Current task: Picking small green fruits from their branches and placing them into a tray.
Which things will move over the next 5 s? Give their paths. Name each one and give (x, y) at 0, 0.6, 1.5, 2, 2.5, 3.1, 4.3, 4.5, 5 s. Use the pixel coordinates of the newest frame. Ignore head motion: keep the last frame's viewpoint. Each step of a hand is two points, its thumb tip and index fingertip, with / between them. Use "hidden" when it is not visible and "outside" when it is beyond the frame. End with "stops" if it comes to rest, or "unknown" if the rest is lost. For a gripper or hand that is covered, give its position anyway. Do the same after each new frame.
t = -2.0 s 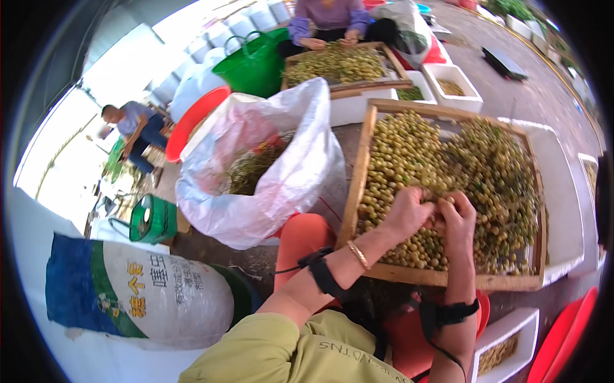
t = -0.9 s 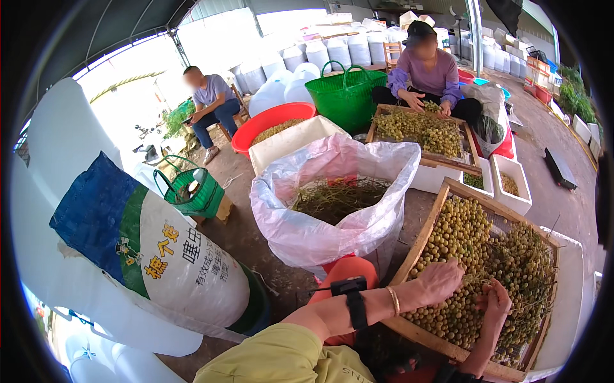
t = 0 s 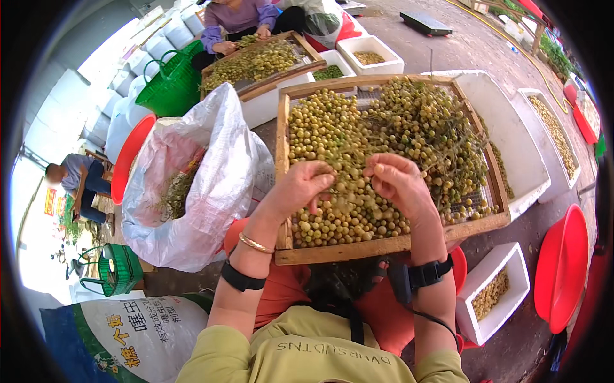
bunch of thin fruit stems: (341, 172) (356, 180) (368, 181) (356, 182) (345, 170) (345, 169) (356, 166) (349, 171) (352, 171)
left hand: (336, 176)/(336, 181) (354, 183)/(349, 192) (369, 177)/(368, 192) (360, 177)/(358, 191) (349, 169)/(349, 178) (353, 174)/(351, 182) (360, 174)/(355, 178) (353, 176)/(347, 179) (349, 175)/(338, 176)
right hand: (379, 165)/(371, 162) (379, 178)/(379, 187) (380, 184)/(371, 179) (371, 185)/(358, 174) (358, 177)/(357, 181) (351, 177)/(346, 175) (361, 172)/(361, 172) (357, 175)/(356, 176) (359, 183)/(351, 180)

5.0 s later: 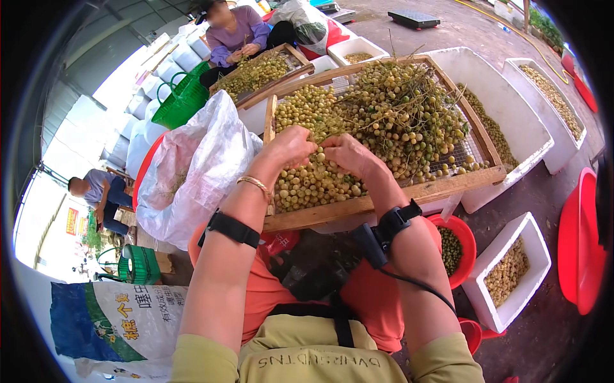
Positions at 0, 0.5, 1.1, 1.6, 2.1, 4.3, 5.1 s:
bunch of thin fruit stems: (319, 142) (325, 147) (298, 161) (316, 167) (294, 174) (265, 181) (268, 186)
left hand: (315, 145)/(308, 149) (322, 152)/(317, 156) (300, 150)/(301, 152) (320, 168)/(325, 170) (298, 170)/(305, 169) (265, 185)/(274, 181) (270, 189)/(278, 185)
right hand: (324, 151)/(321, 151) (336, 160)/(330, 157) (339, 152)/(340, 142) (325, 174)/(328, 180) (329, 158)/(332, 166) (351, 150)/(352, 148) (373, 167)/(376, 168)

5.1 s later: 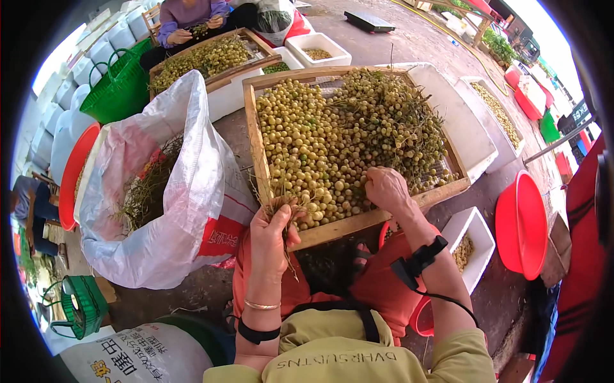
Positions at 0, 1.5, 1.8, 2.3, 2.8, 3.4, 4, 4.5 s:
bunch of thin fruit stems: (280, 206) (263, 207) (259, 208) (261, 206) (254, 208) (255, 204) (261, 201) (265, 198)
left hand: (286, 210)/(292, 205) (266, 205)/(271, 202) (263, 207)/(270, 204) (266, 205)/(272, 202) (263, 206)/(268, 203) (261, 204)/(268, 200) (269, 200)/(275, 197) (271, 197)/(276, 193)
right hand: (372, 180)/(372, 180) (354, 141)/(351, 141) (351, 145)/(353, 146) (351, 135)/(349, 137) (295, 164)/(303, 166) (334, 154)/(335, 159) (359, 166)/(352, 168) (365, 231)/(355, 235)

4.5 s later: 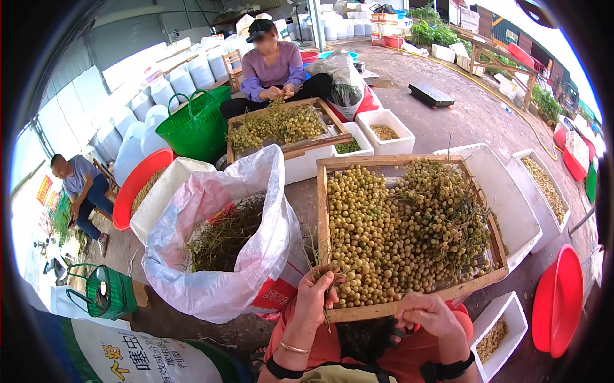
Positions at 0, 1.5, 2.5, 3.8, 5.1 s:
bunch of thin fruit stems: (326, 273) (343, 255) (338, 238) (348, 236) (349, 239)
left hand: (332, 274)/(337, 271) (361, 262)/(361, 259) (357, 243)/(357, 240) (364, 239)/(365, 237) (365, 247)/(363, 244)
right hand: (404, 314)/(395, 317) (378, 267)/(366, 259) (382, 259)/(374, 265) (386, 240)/(375, 243) (392, 250)/(388, 253)

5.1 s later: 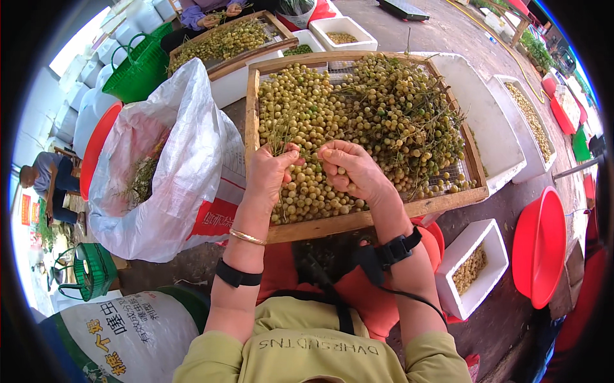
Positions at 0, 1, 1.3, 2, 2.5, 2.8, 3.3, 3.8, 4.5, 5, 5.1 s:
bunch of thin fruit stems: (279, 145) (143, 177) (143, 177) (143, 177) (143, 177) (143, 177) (143, 177) (143, 177) (143, 177) hidden hidden
handful of small green fruits: hidden hidden hidden hidden hidden hidden (326, 132) (351, 158) hidden hidden hidden
left hand: (294, 151)/(293, 148) (127, 171)/(112, 159) (196, 174)/(198, 161) (299, 151)/(295, 150) (299, 150)/(291, 151) (280, 141)/(288, 150) (266, 149)/(272, 146) (279, 160)/(286, 151) (307, 178)/(314, 171) (315, 176)/(318, 173) (326, 186)/(329, 182)
right hand: (328, 152)/(324, 156) (339, 124)/(336, 120) (319, 113)/(313, 106) (332, 109)/(325, 104) (325, 119)/(321, 115) (321, 117)/(316, 115) (317, 127)/(312, 127) (337, 145)/(334, 144) (347, 163)/(347, 162) (364, 191)/(363, 188) (370, 203)/(371, 199)

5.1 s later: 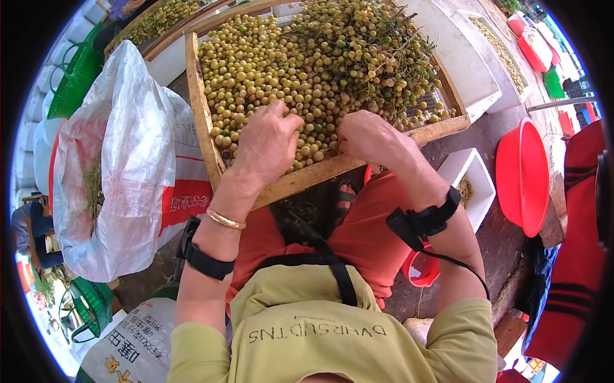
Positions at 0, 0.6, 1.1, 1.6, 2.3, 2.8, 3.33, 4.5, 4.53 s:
handful of small green fruits: hidden (385, 126) (453, 203) (460, 193) hidden hidden hidden hidden hidden
small fruit sprig: hidden hidden hidden hidden hidden hidden (363, 42) (314, 72) (314, 73)
left hand: (292, 134)/(295, 129) (307, 138)/(314, 129) (315, 147)/(320, 138) (318, 147)/(322, 139) (294, 144)/(300, 126) (314, 158)/(315, 143) (287, 83)/(279, 50) (318, 71)/(324, 77) (317, 72)/(322, 77)
right hand: (346, 144)/(346, 140) (375, 111)/(364, 112) (480, 206)/(460, 189) (456, 195)/(460, 180) (505, 220)/(512, 211) (443, 67)/(442, 89) (362, 30)/(363, 35) (308, 79)/(302, 78) (308, 79)/(302, 78)

